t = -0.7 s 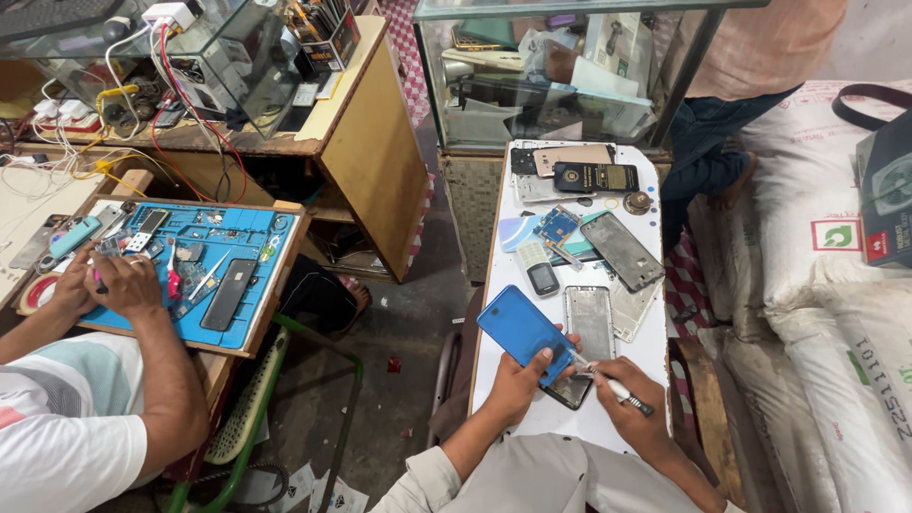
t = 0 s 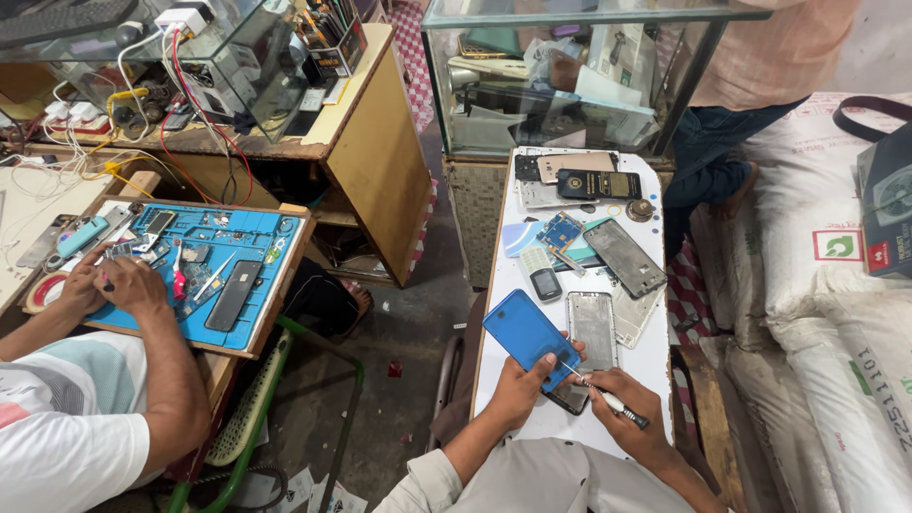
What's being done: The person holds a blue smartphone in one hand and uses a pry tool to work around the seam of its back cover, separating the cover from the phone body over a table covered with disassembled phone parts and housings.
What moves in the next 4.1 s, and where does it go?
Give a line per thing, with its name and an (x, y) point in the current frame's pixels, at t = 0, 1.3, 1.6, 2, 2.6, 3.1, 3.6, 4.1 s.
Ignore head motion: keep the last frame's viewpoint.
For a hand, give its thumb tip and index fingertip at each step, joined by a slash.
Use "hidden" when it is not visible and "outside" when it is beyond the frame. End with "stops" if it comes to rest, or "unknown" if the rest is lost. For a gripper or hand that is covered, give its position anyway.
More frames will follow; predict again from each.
blue smartphone: (532, 339) (536, 337) (550, 348) (560, 354) (543, 349) (550, 350) (547, 344) (549, 341)
black and silver pry tool: (610, 400) (651, 401) (634, 389) (635, 393) (637, 396) (637, 395) (639, 399) (618, 407)
left hand: (553, 352)/(564, 336) (551, 351)/(570, 346) (560, 357)/(570, 370) (575, 369)/(578, 382) (554, 358)/(567, 362) (560, 361)/(565, 372) (558, 356)/(573, 352) (560, 359)/(568, 345)
right hand: (594, 390)/(592, 378) (630, 391)/(623, 366) (603, 385)/(606, 360) (603, 387)/(605, 365) (609, 387)/(608, 367) (611, 383)/(606, 364) (657, 396)/(612, 365) (612, 392)/(593, 385)

